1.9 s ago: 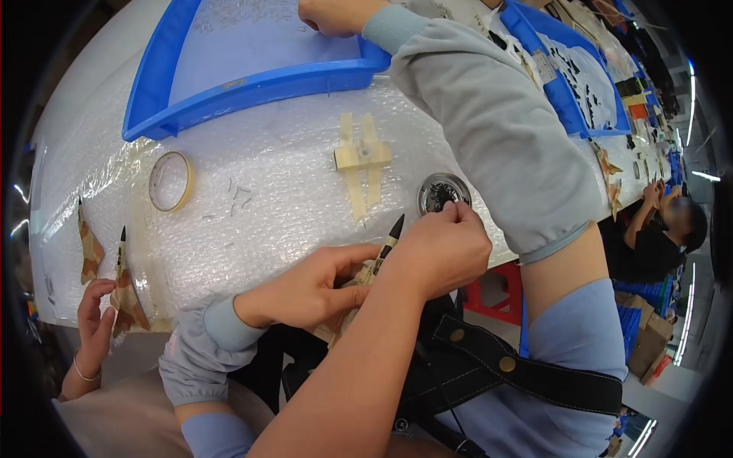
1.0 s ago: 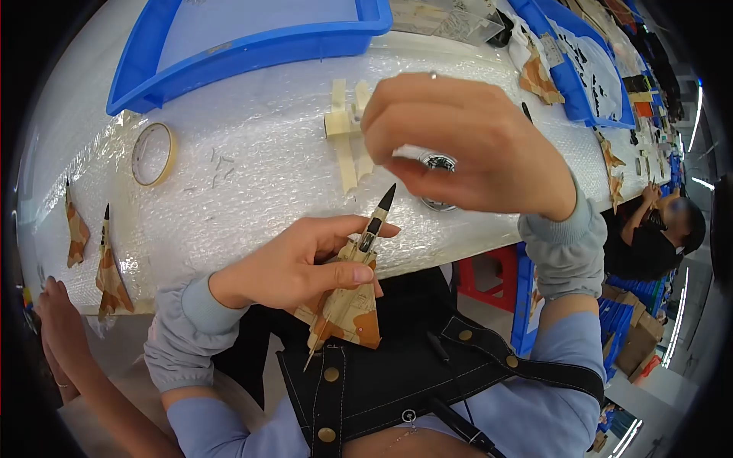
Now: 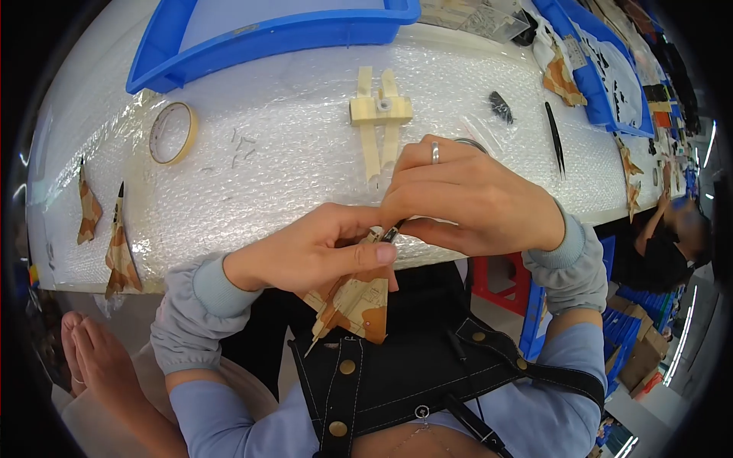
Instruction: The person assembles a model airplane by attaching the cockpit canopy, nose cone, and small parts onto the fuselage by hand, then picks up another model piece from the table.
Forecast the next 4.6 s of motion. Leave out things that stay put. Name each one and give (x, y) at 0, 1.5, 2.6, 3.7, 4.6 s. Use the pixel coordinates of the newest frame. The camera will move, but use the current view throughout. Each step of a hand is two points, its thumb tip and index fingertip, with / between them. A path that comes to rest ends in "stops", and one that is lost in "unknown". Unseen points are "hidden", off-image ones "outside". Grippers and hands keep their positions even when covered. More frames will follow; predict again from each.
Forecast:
tan camouflage model jet: (357, 281) (345, 275) (361, 255) (345, 228) (344, 226)
clear cockpit canopy: (389, 234) (407, 202) (384, 210) (353, 180) (355, 181)
glue needle with cream handle: hidden hidden (385, 94) (383, 84) (395, 123)
left hand: (395, 249)/(409, 245) (385, 226)/(398, 250) (377, 208)/(407, 223) (352, 159)/(372, 202) (350, 164)/(376, 205)
right hand: (409, 230)/(400, 217) (400, 218)/(392, 199) (402, 202)/(392, 179) (390, 96)/(389, 75) (411, 112)/(395, 109)

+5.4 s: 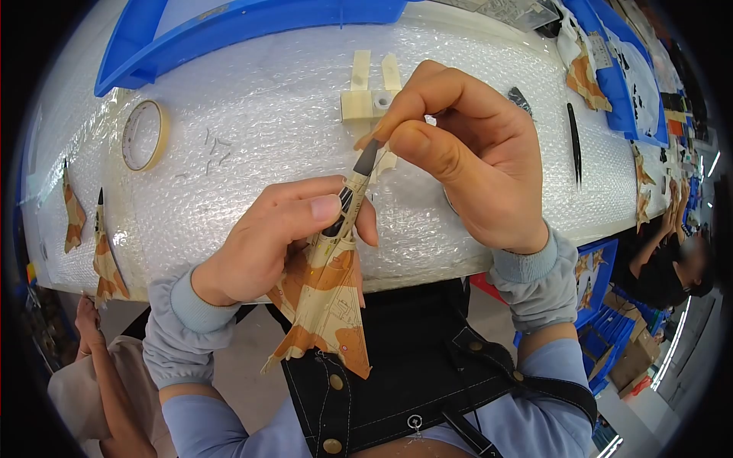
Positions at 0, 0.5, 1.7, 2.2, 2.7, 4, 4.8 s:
tan camouflage model jet: (325, 269) (324, 269) (292, 240) (279, 227) (286, 234) (287, 232) (276, 238)
clear cockpit canopy: (338, 213) (338, 212) hidden (321, 189) (328, 193) (326, 192) (320, 200)
glue needle with cream handle: (386, 149) (384, 150) (402, 76) (469, 111) (396, 162) (391, 160) (378, 90)
left hand: (335, 186)/(359, 237) (335, 186)/(359, 237) (290, 202)/(314, 202) (305, 211)/(302, 203) (317, 214)/(308, 201) (316, 217)/(306, 196) (304, 220)/(302, 209)
right hand: (402, 141)/(386, 125) (402, 140)/(384, 128) (411, 71)/(412, 61) (500, 103)/(464, 84) (391, 183)/(389, 134) (375, 181)/(385, 132) (389, 87)/(390, 46)

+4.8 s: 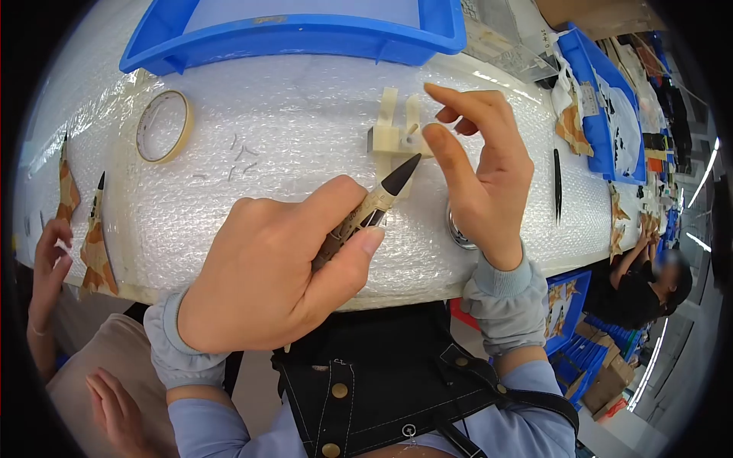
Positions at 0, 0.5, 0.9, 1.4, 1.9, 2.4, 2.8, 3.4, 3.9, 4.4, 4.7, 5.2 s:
tan camouflage model jet: (326, 250) (332, 252) (335, 254) (345, 271) (349, 277) (334, 266) (340, 306) (350, 298) (351, 298) (353, 298) (356, 281) (324, 251)
clear cockpit canopy: (371, 221) (376, 231) (379, 238) (383, 247) (387, 258) (385, 245) hidden hidden hidden (386, 233) (367, 214) (338, 172)
glue needle with cream handle: (413, 128) (413, 128) (413, 128) (413, 128) (413, 128) (413, 128) (413, 128) (413, 128) (413, 128) (413, 128) (413, 128) (449, 118)
left hand: (358, 236)/(351, 227) (356, 246)/(350, 229) (366, 251)/(357, 230) (367, 264)/(357, 252) (368, 275)/(355, 258) (373, 262)/(365, 264) (386, 253)/(392, 281) (378, 273)/(401, 289) (376, 271)/(403, 287) (387, 254)/(410, 251) (369, 237)/(398, 231) (328, 178)/(369, 187)
right hand: (430, 133)/(437, 100) (449, 308)/(450, 216) (407, 297)/(405, 209) (482, 170)/(508, 133) (483, 177)/(477, 182) (421, 189)/(423, 192) (430, 169)/(426, 198) (441, 154)/(435, 192) (439, 159)/(437, 189) (562, 150)/(544, 148) (493, 166)/(498, 153) (456, 134)/(464, 126)

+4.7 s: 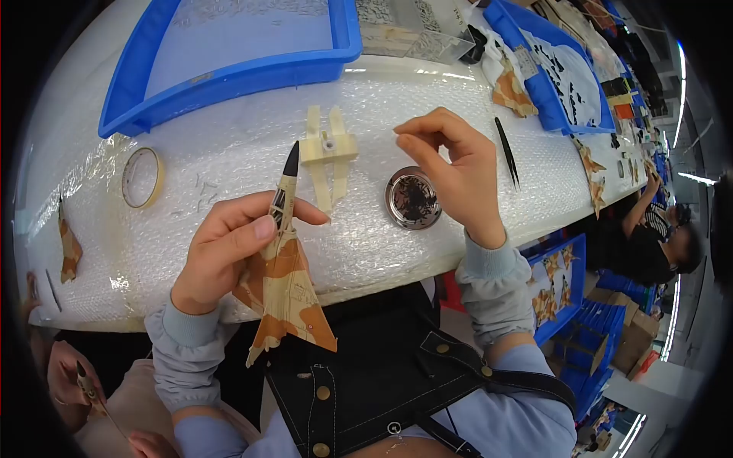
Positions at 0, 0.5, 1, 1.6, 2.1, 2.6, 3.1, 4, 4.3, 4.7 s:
tan camouflage model jet: (281, 261) (260, 245) (265, 242) (162, 342) (170, 336) (172, 332) (177, 329) (261, 285) (271, 245) (289, 248)
clear cockpit canopy: (278, 206) (258, 182) hidden hidden hidden hidden hidden hidden hidden (285, 192)
glue needle with cream handle: (325, 136) (339, 115) (212, 148) (60, 306) (62, 301) (59, 305) (58, 307) (38, 277) (209, 57) (341, 120)
left hand: (274, 220)/(316, 218) (245, 187)/(291, 189) (255, 178)/(285, 184) (103, 391)/(112, 364) (88, 400)/(96, 369) (89, 400)/(95, 367) (90, 400)/(95, 367) (245, 197)/(269, 181) (259, 187)/(294, 190) (266, 182)/(315, 198)
right hand: (402, 144)/(404, 132) (351, 126)/(355, 118) (192, 141)/(182, 134) (42, 317)/(45, 311) (45, 312)/(47, 303) stops

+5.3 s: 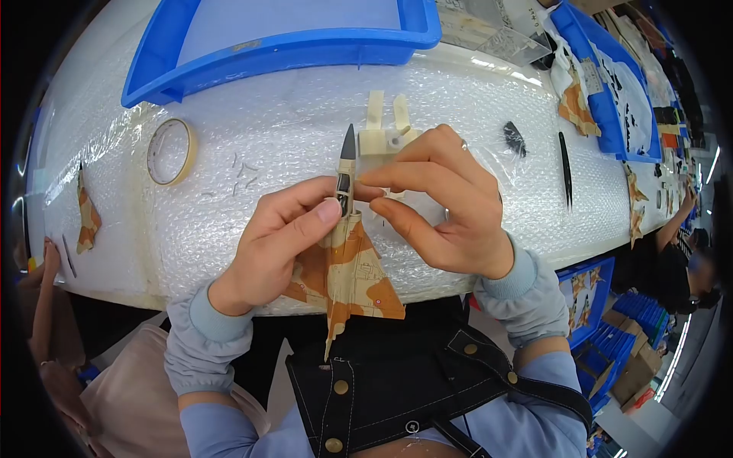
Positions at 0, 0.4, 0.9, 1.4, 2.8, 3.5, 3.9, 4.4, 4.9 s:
tan camouflage model jet: (344, 252) (349, 248) (350, 242) (357, 238) (357, 244) (352, 250) (348, 253) (351, 272) (353, 277)
clear cockpit canopy: (342, 192) (347, 198) (344, 196) (351, 210) (350, 220) (344, 221) (336, 211) (346, 227) (360, 244)
left hand: (334, 194)/(374, 188) (341, 213)/(362, 191) (354, 219)/(359, 185) (354, 244)/(355, 198) (357, 263)/(353, 202) (362, 255)/(358, 202) (339, 261)/(369, 193) (339, 265)/(382, 207) (333, 260)/(392, 224)
right hand: (381, 204)/(378, 179) (374, 232)/(352, 192) (366, 236)/(361, 193) (347, 227)/(366, 204) (349, 232)/(376, 229) (364, 254)/(391, 233) (396, 221)/(418, 216) (409, 175)/(396, 151) (417, 175)/(391, 165)

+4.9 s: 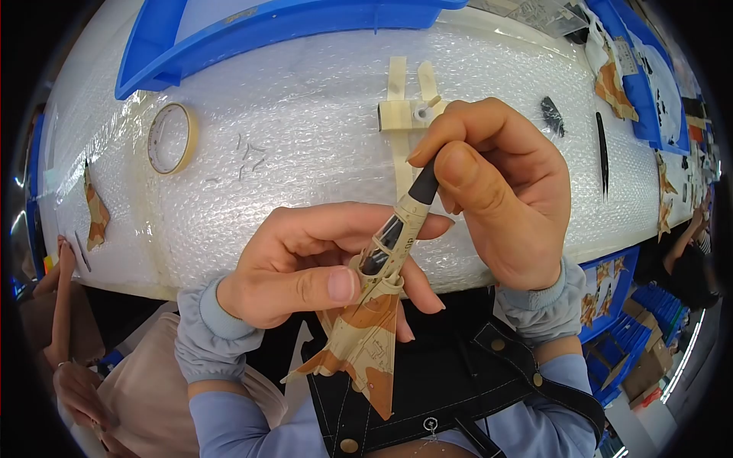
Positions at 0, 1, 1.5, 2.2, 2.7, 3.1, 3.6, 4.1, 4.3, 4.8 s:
tan camouflage model jet: (372, 292) (383, 268) (369, 262) (366, 256) (370, 260) (370, 264) (381, 276) (382, 292) (385, 294) (394, 294)
clear cockpit canopy: (381, 245) (385, 226) (369, 207) (368, 218) (376, 226) (371, 229) (385, 237) (392, 257) (397, 259) (449, 194)
left hand: (346, 271)/(421, 217) (384, 271)/(394, 191) (374, 263)/(376, 177) (373, 292)/(352, 178) (377, 299)/(361, 183) (377, 290)/(367, 184) (379, 280)/(382, 192) (384, 296)/(400, 215) (387, 297)/(404, 220) (391, 307)/(418, 233)
right hand: (460, 164)/(422, 146) (419, 192)/(422, 136) (407, 228)/(398, 206) (379, 237)/(403, 233) (382, 244)/(404, 236) (386, 258)/(410, 242) (421, 272)/(415, 238) (407, 256)/(417, 168) (406, 253)/(403, 160) (455, 218)/(436, 147)

